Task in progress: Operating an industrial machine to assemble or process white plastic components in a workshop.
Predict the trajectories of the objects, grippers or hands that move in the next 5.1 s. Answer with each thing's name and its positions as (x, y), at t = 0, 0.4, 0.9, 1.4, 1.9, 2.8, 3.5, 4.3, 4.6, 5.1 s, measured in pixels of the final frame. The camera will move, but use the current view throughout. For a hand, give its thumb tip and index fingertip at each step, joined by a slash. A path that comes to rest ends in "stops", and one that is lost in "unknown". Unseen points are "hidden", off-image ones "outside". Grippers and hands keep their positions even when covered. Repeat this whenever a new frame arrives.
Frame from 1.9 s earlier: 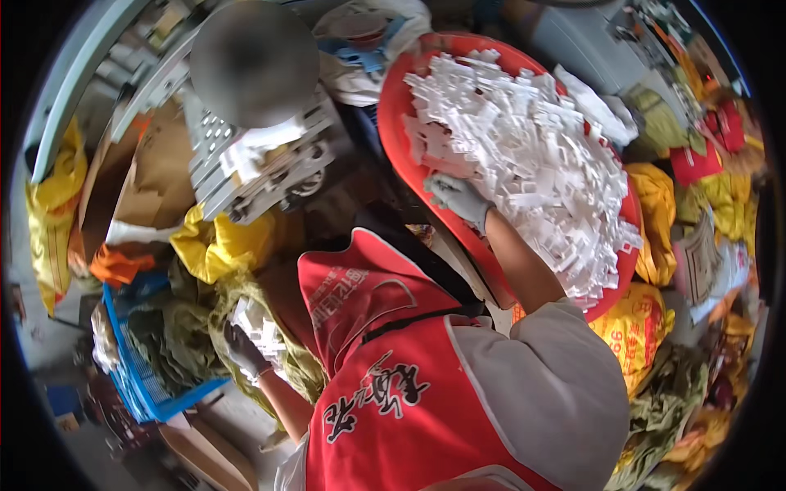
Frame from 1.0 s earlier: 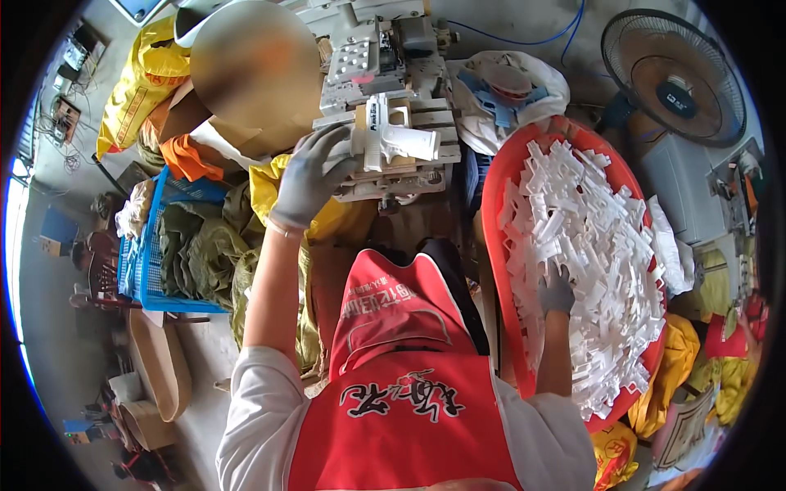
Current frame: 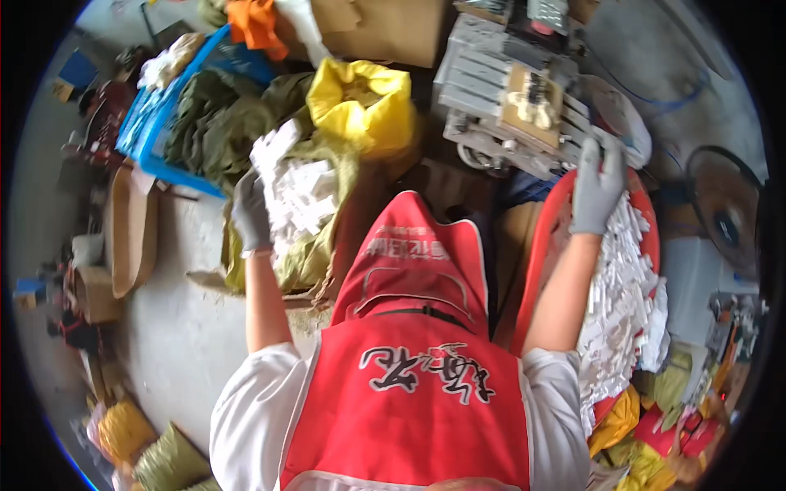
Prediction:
olive green woven sack: (295, 215) (295, 215) (295, 215) (295, 215) (295, 215) (295, 215) (295, 215) (301, 230) (301, 225) (269, 233)
white plastic toy gun shell: hidden hidden hidden hidden hidden hidden (609, 228) (536, 105) stops
left hand: (257, 183)/(254, 175) (267, 226)/(260, 217) (277, 223)/(276, 216) (281, 223)/(281, 216) (331, 242)/(324, 228) (350, 261)/(346, 260) (460, 138)/(470, 121) (244, 257)/(231, 254) (244, 264)/(229, 264) (164, 251)/(168, 245)
right hand: (593, 140)/(593, 133) (559, 139)/(564, 128) (574, 125)/(577, 118) (499, 156)/(508, 135) (518, 260)/(518, 267) (575, 278)/(581, 258) (608, 257)/(619, 234) (408, 204)/(401, 183) (351, 196)/(364, 177) (342, 167)/(338, 168)

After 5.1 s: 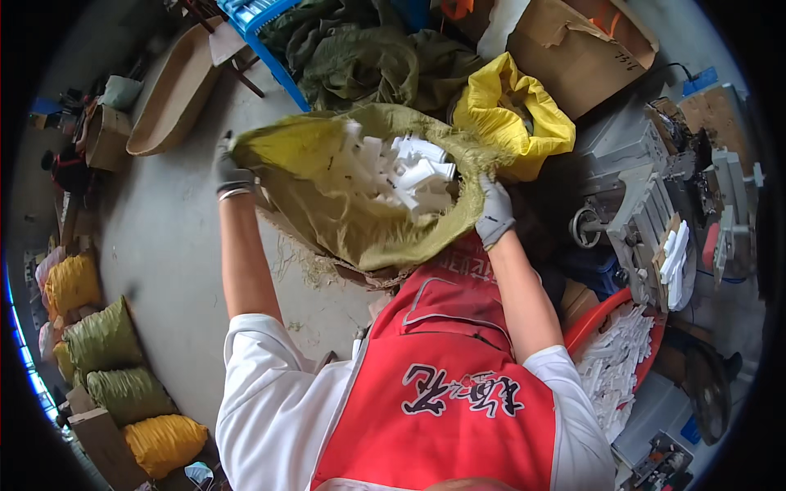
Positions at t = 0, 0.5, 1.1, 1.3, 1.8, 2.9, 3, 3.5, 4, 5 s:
olive green woven sack: (368, 184) (394, 179) (348, 189) (348, 173) (391, 179) (389, 209) (381, 209) (441, 168) (405, 167) (387, 193)
left hand: (227, 134)/(235, 129) (109, 124)/(129, 97) (192, 159)/(206, 140) (135, 99)/(122, 80) (155, 72)/(163, 58) (336, 206)/(326, 178) (334, 190)/(323, 155) (353, 104)/(364, 103) (321, 81)/(336, 81) (273, 129)/(283, 132)
right hand: (486, 171)/(475, 166) (611, 179)/(589, 145) (484, 153)/(463, 156) (515, 88)/(502, 50) (585, 131)/(557, 109) (440, 191)/(438, 174) (413, 200)/(405, 193) (531, 100)/(539, 91) (387, 242)/(380, 235) (499, 128)/(479, 122)

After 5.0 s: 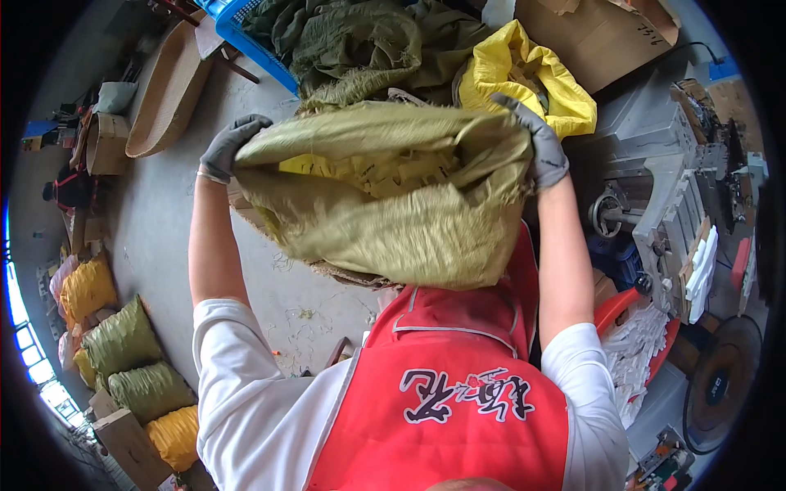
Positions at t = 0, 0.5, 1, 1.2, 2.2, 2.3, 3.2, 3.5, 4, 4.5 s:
olive green woven sack: (387, 190) (389, 166) (399, 179) (396, 180) (396, 184) (398, 185) (391, 190) (407, 177) (413, 168) (440, 186)
left hand: (261, 121)/(273, 123) (335, 147)/(336, 129) (320, 241)/(322, 230) (362, 209)/(364, 188) (334, 279)/(335, 268) (341, 292)/(341, 282) (328, 193)/(330, 179) (311, 161)/(327, 159) (317, 135)/(315, 119) (431, 181)/(436, 170)
right hand: (517, 111)/(494, 103) (444, 129)/(452, 108) (472, 287)/(463, 276) (465, 184)/(453, 162) (455, 243)/(446, 240) (476, 252)/(464, 249) (482, 142)/(470, 133) (490, 93)/(483, 87) (374, 277)/(378, 254) (550, 324)/(546, 330)

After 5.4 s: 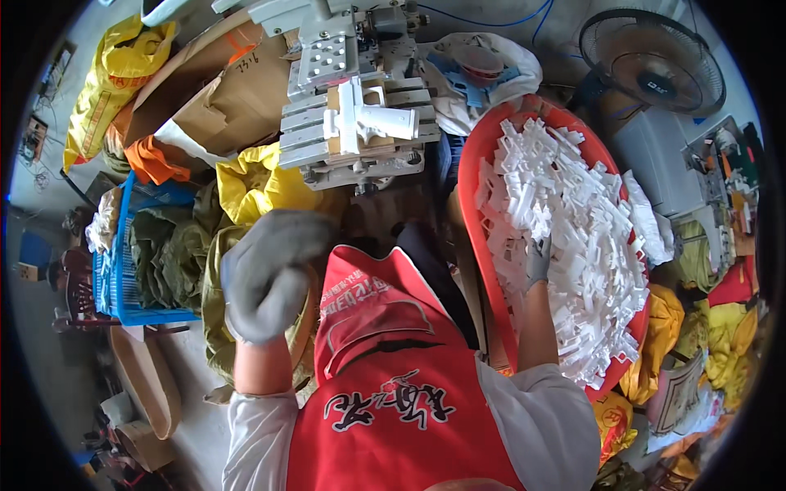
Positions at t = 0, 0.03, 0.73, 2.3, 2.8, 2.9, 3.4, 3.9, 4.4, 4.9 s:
white plastic toy gun shell: (366, 118) (366, 118) (366, 118) (245, 262) hidden hidden hidden hidden hidden hidden
white plastic toy gun shell: (538, 218) (537, 217) (557, 236) (363, 119) (363, 119) (363, 119) (363, 119) (363, 119) (353, 124) (250, 253)
white plastic toy gun shell: hidden hidden hidden hidden hidden hidden hidden (513, 234) (509, 154) (361, 116)
left hand: (298, 265)/(310, 238) (297, 305)/(312, 274) unknown
right hand: (530, 236)/(544, 222) (532, 234)/(546, 221) (563, 251)/(554, 242) (455, 156)/(452, 128) (495, 237)/(501, 242) (494, 237)/(505, 239) (496, 267)/(499, 250) (522, 251)/(518, 241) (527, 186)/(521, 169) (409, 134)/(389, 109)

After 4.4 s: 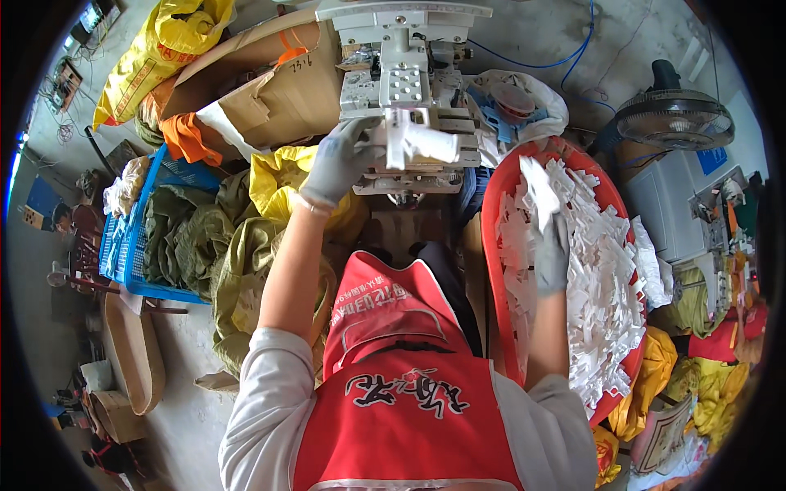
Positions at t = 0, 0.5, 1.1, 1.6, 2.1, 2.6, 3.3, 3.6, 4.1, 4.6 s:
white plastic toy gun shell: (414, 140) (284, 241) hidden hidden hidden hidden hidden hidden hidden hidden
white plastic toy gun shell: (538, 190) (420, 134) (422, 137) (422, 137) (422, 137) (422, 137) (416, 136) (295, 200) (279, 291) hidden
white plastic toy gun shell: hidden hidden hidden (538, 279) (546, 259) (532, 259) (533, 187) (421, 129) (424, 139) (424, 139)
left hand: (376, 150)/(373, 121) (269, 267)/(258, 251) (269, 293)/(263, 282) (295, 278)/(294, 268) (326, 197)/(324, 180) (369, 157)/(365, 126) (379, 151)/(375, 125) (280, 232)/(269, 214) (245, 302)/(237, 293) (287, 293)/(286, 284)
right hand: (549, 220)/(545, 205) (458, 158)/(444, 133) (517, 264)/(531, 256) (527, 292)/(546, 278) (550, 277)/(543, 269) (539, 277)/(535, 266) (539, 216)/(534, 199) (458, 152)/(449, 124) (518, 204)/(522, 189) (519, 243)/(534, 226)

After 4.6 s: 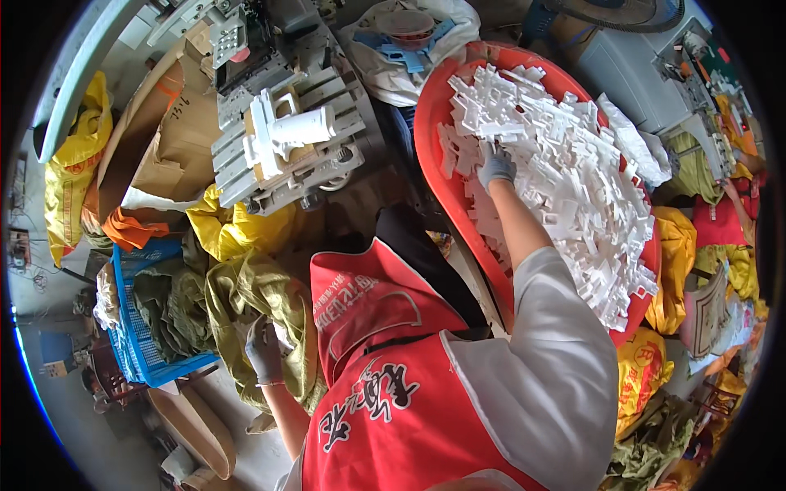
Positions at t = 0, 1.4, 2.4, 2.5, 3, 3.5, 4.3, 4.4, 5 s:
white plastic toy gun shell: (282, 131) (282, 131) (269, 144) (266, 142) (214, 275) (238, 315) hidden hidden hidden
white plastic toy gun shell: hidden (503, 176) (301, 81) (298, 84) (263, 127) (277, 134) stops
left hand: (267, 325)/(263, 317) (233, 199)/(220, 178) (291, 179)/(246, 152) (293, 177)/(248, 153) (233, 293)/(213, 292) (248, 332)/(232, 331) (254, 323)/(249, 317) (253, 314)/(250, 309) (249, 162)/(236, 139)
right hand: (478, 168)/(487, 143) (509, 206)/(512, 190) (343, 99)/(343, 68) (343, 100)/(343, 69) (327, 123)/(297, 107) (471, 144)/(471, 123) (516, 223)/(518, 204) (515, 235)/(516, 213) (512, 195)/(506, 183)

